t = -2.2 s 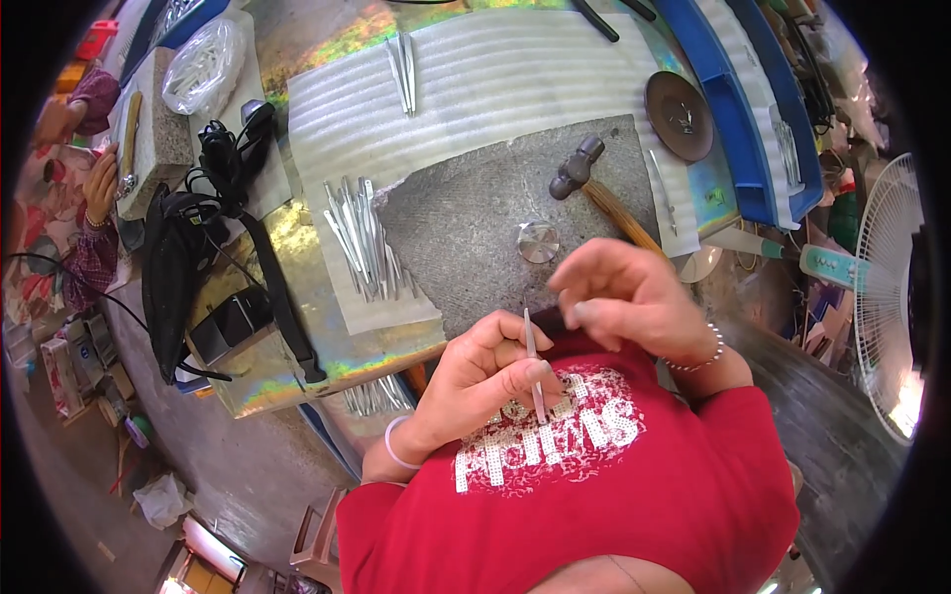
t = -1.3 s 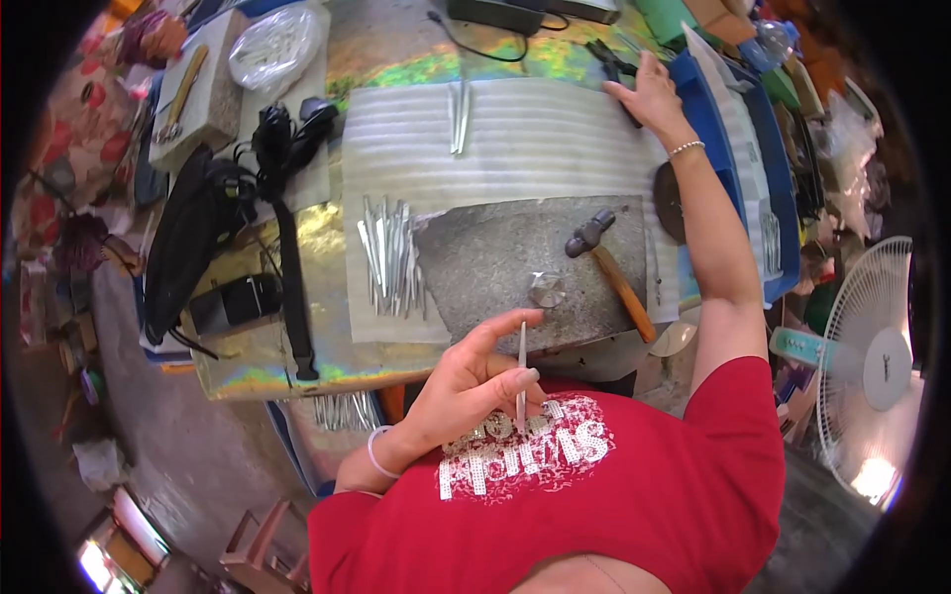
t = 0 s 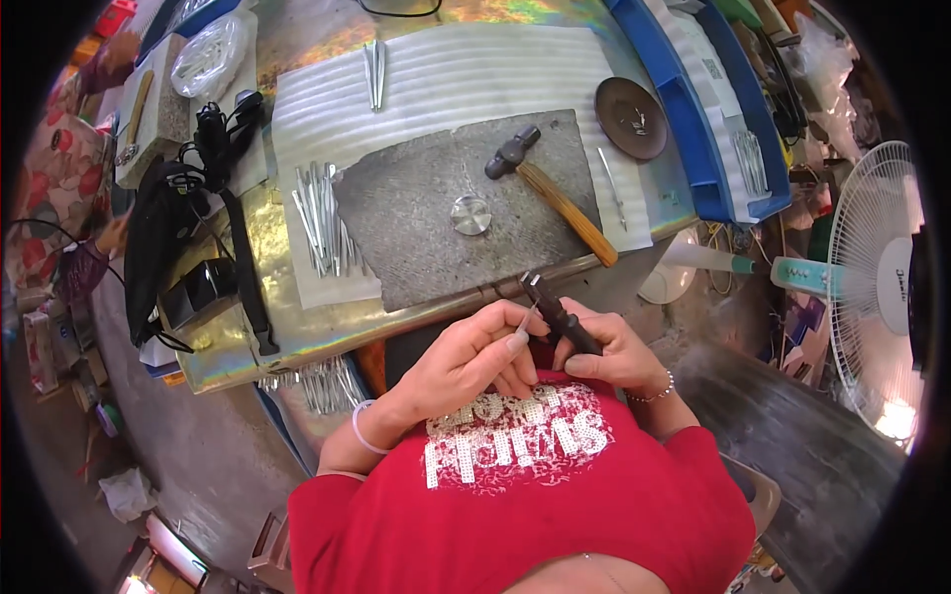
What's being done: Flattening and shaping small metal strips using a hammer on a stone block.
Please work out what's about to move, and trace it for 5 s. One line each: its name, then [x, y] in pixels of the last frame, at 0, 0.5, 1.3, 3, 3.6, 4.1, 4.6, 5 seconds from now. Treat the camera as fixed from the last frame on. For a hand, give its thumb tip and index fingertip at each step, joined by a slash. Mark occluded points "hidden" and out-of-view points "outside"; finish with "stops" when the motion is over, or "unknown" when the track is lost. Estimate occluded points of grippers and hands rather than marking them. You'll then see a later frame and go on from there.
slim silver metal strip: [522, 325] [501, 361] hidden hidden hidden hidden hidden hidden
black pliers: [560, 316] [557, 321] [522, 330] [506, 345] [505, 347] [507, 351] [667, 281] [681, 226]
left hand: [519, 335]/[538, 331] [523, 337]/[543, 338] [508, 334]/[508, 337] [486, 340]/[485, 357] [485, 345]/[484, 350] [482, 350]/[477, 348] [456, 333]/[458, 350] [460, 337]/[459, 347]
right hand: [567, 374]/[567, 367] [562, 370]/[561, 363] [524, 364]/[531, 345] [517, 376]/[521, 351] [515, 380]/[522, 355] [516, 387]/[528, 356] [653, 299]/[674, 285] [667, 249]/[687, 243]

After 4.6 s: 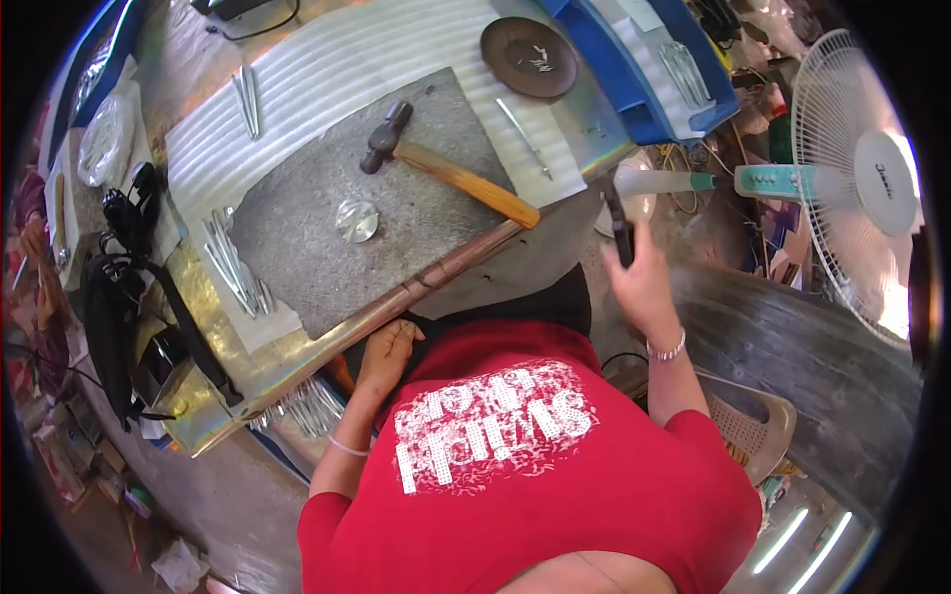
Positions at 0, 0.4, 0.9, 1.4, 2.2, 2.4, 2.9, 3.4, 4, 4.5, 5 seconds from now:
slim silver metal strip: hidden hidden hidden hidden hidden hidden [331, 379] [277, 354] [252, 307] [276, 278] [295, 246]
black pliers: [618, 223] [624, 160] [630, 163] [615, 111] outside outside stops
wooden-handled hammer: [441, 166] [441, 166] [441, 166] [441, 166] [441, 166] [441, 166] [543, 99] [567, 50] [533, 56] [566, 44] [424, 162]
left hand: [410, 328]/[418, 343] [416, 331]/[419, 340] [417, 330]/[422, 341] [419, 330]/[424, 339] [405, 349]/[414, 348] [396, 348]/[410, 341] [320, 351]/[343, 306] [289, 359]/[285, 275] [276, 302]/[316, 284] [314, 280]/[324, 255] [324, 248]/[346, 235]
right hand: [606, 247]/[627, 226] [612, 188]/[634, 177] [615, 201]/[622, 174] [607, 152]/[611, 131] [443, 10]/outside [467, 179]/[459, 127] [541, 121]/[538, 96] [561, 64]/[559, 55] [543, 72]/[550, 61] [547, 78]/[559, 83] [404, 227]/[405, 217]

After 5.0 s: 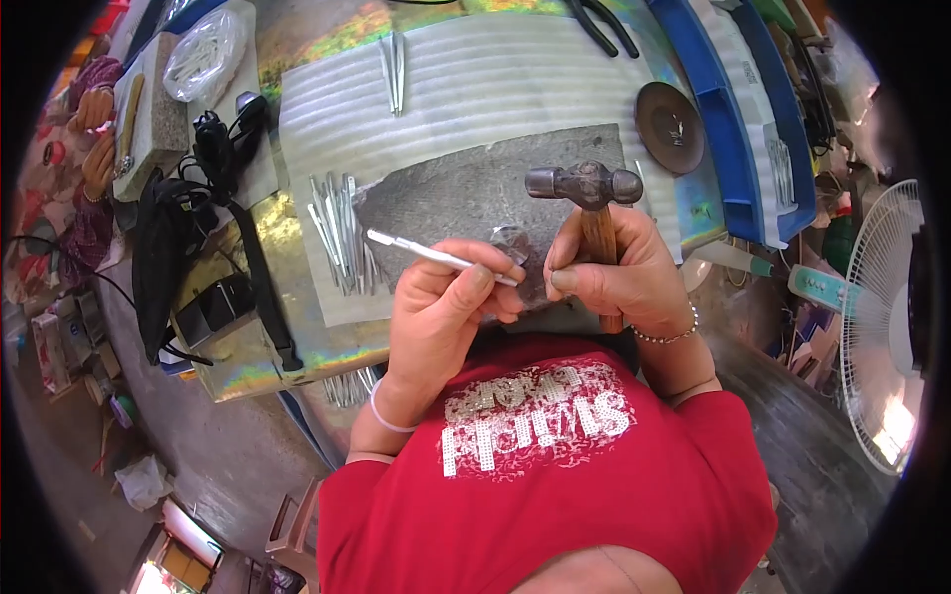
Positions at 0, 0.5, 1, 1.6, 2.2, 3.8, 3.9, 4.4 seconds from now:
slim silver metal strip: [441, 257] [451, 254] [443, 268] [402, 262] [447, 264] [539, 289] [538, 284] [529, 271]
wooden-handled hammer: [596, 226] [576, 246] [580, 250] [534, 244] [586, 225] [593, 303] [652, 314] [632, 357]
left hand: [475, 270]/[496, 262] [475, 270]/[494, 258] [491, 285]/[499, 272] [446, 269]/[450, 262] [486, 261]/[491, 254] [513, 282]/[521, 269] [509, 274]/[515, 267] [511, 272]/[515, 260]
right hand: [562, 277]/[559, 265] [542, 304]/[537, 280] [540, 295]/[544, 276] [521, 273]/[522, 224] [559, 254]/[551, 220] [580, 339]/[580, 287] [634, 352]/[637, 282] [635, 379]/[633, 318]

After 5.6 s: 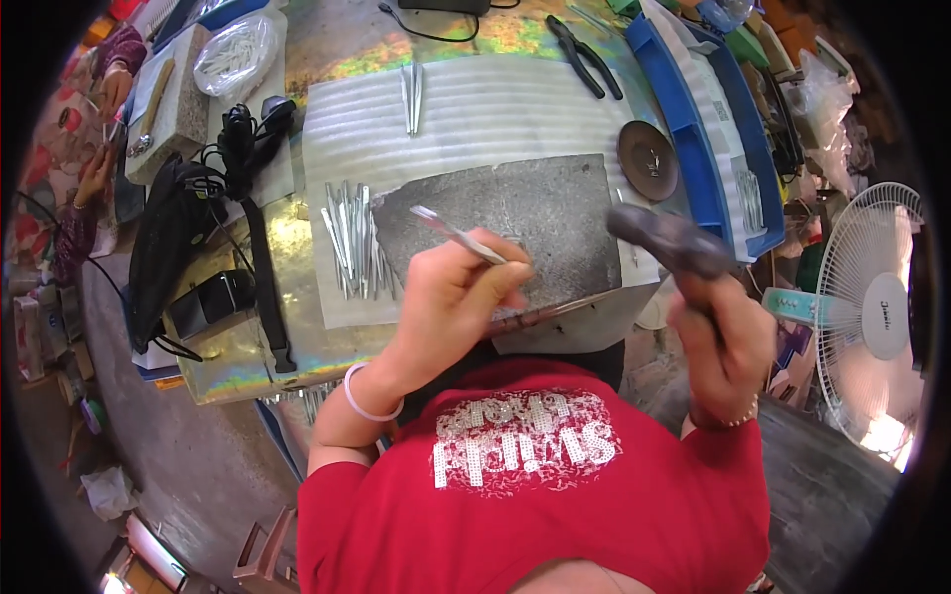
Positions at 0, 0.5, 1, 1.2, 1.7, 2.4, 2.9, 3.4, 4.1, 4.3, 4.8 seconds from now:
slim silver metal strip: [464, 241] [428, 218] [458, 270] [501, 298] [555, 310] [533, 338] [530, 348] [539, 342] [566, 345] [555, 323] [533, 320]
wooden-handled hammer: [688, 273] [560, 210] [564, 218] stops
silver metal strip with screw: [623, 203] [623, 203] [651, 218] [660, 222] [587, 293] [556, 298] [541, 343] [546, 344] [576, 345] [673, 288] [640, 221]
left hand: [519, 271]/[516, 270] [460, 229]/[478, 231] [478, 274]/[488, 272] [511, 300]/[523, 275] [552, 313]/[550, 297] [546, 320]/[529, 318] [554, 310]/[532, 314] [555, 304]/[550, 307] [587, 307]/[578, 311] [557, 304]/[555, 292] [502, 313]/[485, 313]
right hand: [675, 312]/[684, 252] [585, 244]/[579, 200] [631, 213]/[633, 199] [658, 221]/[658, 209] [575, 302]/[574, 285] [553, 296]/[560, 302] [553, 282]/[557, 292] [551, 266]/[560, 284] [588, 270]/[593, 290] [697, 228]/[688, 236] [623, 294]/[621, 261]

